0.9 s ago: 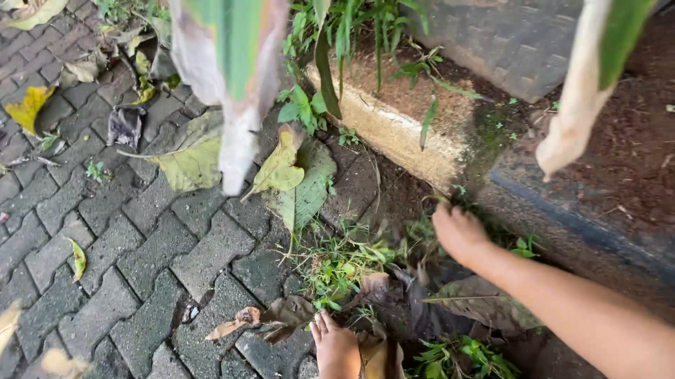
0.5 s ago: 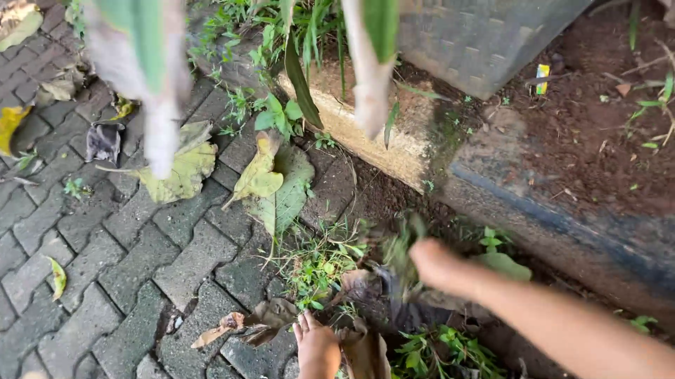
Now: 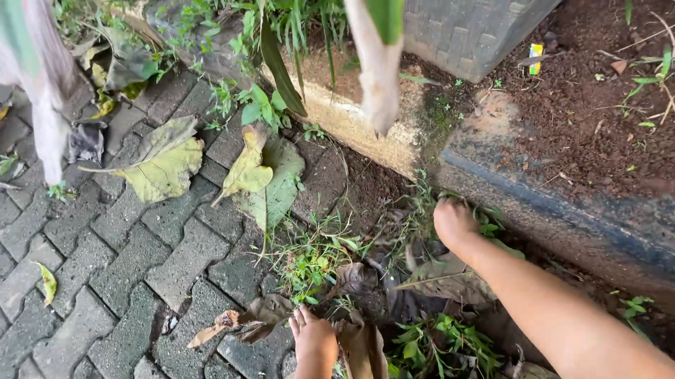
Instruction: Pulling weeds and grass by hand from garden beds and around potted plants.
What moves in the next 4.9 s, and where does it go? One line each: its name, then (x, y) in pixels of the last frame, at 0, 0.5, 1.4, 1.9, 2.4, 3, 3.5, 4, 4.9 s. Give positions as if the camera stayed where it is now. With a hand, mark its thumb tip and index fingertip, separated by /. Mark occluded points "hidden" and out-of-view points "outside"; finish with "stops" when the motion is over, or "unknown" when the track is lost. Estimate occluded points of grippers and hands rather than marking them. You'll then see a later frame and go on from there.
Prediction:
clump of grass and weeds: (421, 216) (422, 251) (109, 219) hidden hidden hidden hidden hidden hidden
left hand: (323, 341)/(326, 344) (326, 333)/(322, 337) (194, 314)/(191, 317) unknown
right hand: (448, 212)/(448, 209) (449, 242)/(451, 222) (129, 247)/(142, 185) unknown

